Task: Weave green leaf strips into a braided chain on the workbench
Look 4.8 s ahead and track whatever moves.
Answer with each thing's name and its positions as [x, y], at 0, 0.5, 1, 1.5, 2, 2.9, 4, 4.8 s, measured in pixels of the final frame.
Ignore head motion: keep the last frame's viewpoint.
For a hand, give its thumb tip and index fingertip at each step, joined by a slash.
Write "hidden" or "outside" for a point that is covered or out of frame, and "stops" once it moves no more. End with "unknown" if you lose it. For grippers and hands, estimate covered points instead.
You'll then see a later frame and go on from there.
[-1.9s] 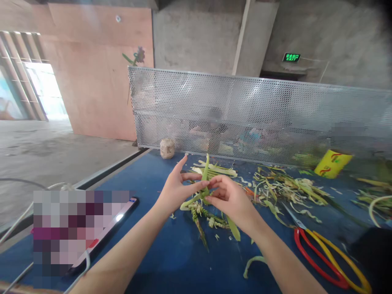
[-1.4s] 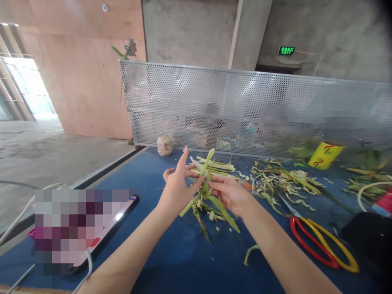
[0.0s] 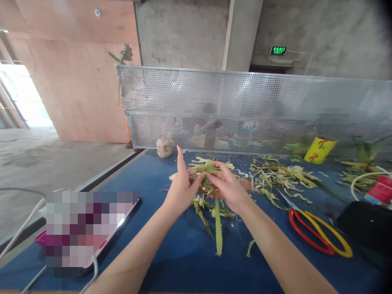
left hand: [205, 174]/[178, 148] [200, 168]/[169, 147] [198, 166]/[163, 149] [199, 166]/[161, 148] [198, 166]/[160, 149] [201, 170]/[169, 145] [216, 185]/[178, 147] [212, 175]/[186, 153]
right hand: [205, 173]/[209, 167] [201, 165]/[200, 175] [213, 160]/[203, 165] [216, 156]/[206, 159] [219, 155]/[213, 156] [202, 172]/[203, 177] [211, 168]/[214, 171] [215, 164]/[205, 156]

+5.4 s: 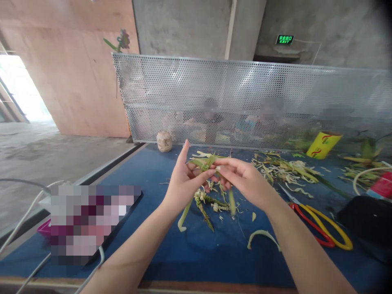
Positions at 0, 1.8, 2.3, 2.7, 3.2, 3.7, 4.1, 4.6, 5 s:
green leaf strips being woven: [207, 165] [205, 178] [205, 179] [216, 181] [212, 175] [212, 175] [212, 178] [215, 173] [209, 168]
left hand: [216, 172]/[186, 142] [204, 168]/[195, 150] [205, 167]/[195, 151] [211, 168]/[195, 152] [217, 172]/[186, 152] [221, 176]/[196, 152] [219, 172]/[209, 160] [216, 169]/[212, 164] [215, 170]/[190, 146]

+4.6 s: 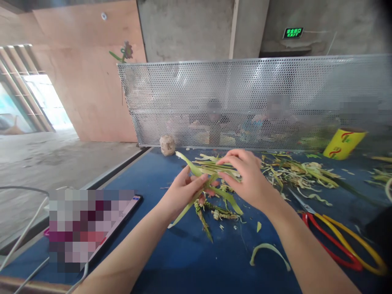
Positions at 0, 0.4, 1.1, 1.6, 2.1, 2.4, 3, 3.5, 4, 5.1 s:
green leaf strips being woven: [211, 180] [205, 174] [209, 170] [206, 168] [201, 173] [205, 170] [206, 171] [209, 172] [207, 171] [214, 175]
left hand: [211, 176]/[209, 169] [210, 177]/[186, 151] [199, 168]/[186, 148] [206, 177]/[186, 150] [203, 170]/[191, 153] [203, 173]/[189, 153] [204, 171]/[194, 152] [208, 175]/[196, 152] [206, 175]/[194, 154] [212, 181]/[199, 156]
right hand: [223, 172]/[221, 172] [215, 184]/[222, 198] [210, 177]/[203, 171] [222, 187]/[209, 173] [206, 197]/[197, 192] [211, 194]/[199, 189] [209, 194]/[204, 189] [214, 189]/[205, 180] [218, 184]/[215, 174] [222, 175]/[227, 179]

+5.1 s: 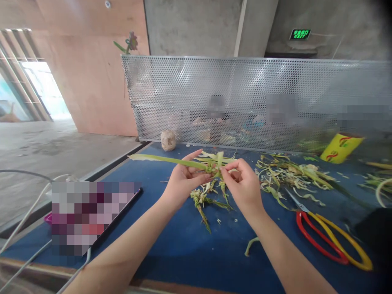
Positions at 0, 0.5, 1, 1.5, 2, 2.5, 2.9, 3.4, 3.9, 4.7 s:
green leaf strips being woven: [214, 170] [205, 168] [207, 178] [200, 171] [203, 176] [203, 175] [204, 173] [214, 184] [223, 194] [213, 190]
left hand: [213, 175]/[201, 151] [207, 175]/[188, 154] [211, 187]/[190, 157] [211, 179]/[204, 164] [213, 188]/[195, 158] [210, 185]/[186, 157] [207, 179]/[183, 156] [216, 194]/[202, 158] [218, 208]/[219, 171] [220, 193]/[219, 190]
right hand: [223, 170]/[227, 175] [223, 183]/[215, 181] [210, 168]/[208, 176] [211, 173]/[200, 165] [210, 169]/[207, 177] [206, 173]/[201, 160] [204, 173]/[204, 168] [207, 167]/[204, 166] [212, 175]/[208, 175] [219, 190]/[237, 197]

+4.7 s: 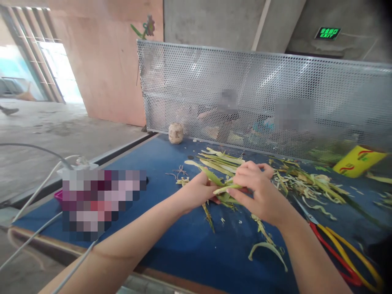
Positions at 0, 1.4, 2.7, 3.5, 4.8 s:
green leaf strips being woven: [222, 188] [216, 176] [206, 159] [213, 164] [219, 169]
left hand: [229, 191]/[228, 189] [222, 182]/[229, 174] [203, 156]/[204, 154] [209, 161]/[200, 140] [221, 165]/[210, 146]
right hand: [229, 188]/[247, 198] [225, 187]/[223, 185] [217, 183]/[221, 200] [211, 184]/[209, 185] [242, 162]/[242, 178]

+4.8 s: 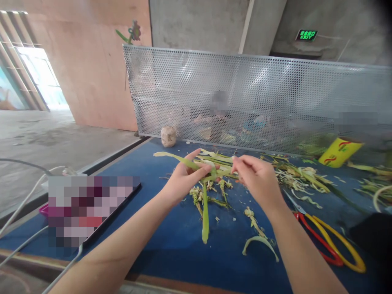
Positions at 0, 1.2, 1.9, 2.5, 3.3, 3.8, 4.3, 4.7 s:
left hand: [211, 167]/[201, 149] [211, 171]/[195, 148] [201, 158]/[190, 150] [202, 159]/[183, 139] [216, 180]/[196, 153] [213, 172]/[197, 144] [214, 170]/[189, 139] [218, 176]/[196, 142]
right hand: [231, 162]/[232, 177] [209, 172]/[209, 175] [202, 178]/[200, 174] [203, 171]/[198, 166] [210, 167]/[212, 167] [223, 159]/[213, 167] [214, 164]/[211, 161] [218, 165]/[219, 167]

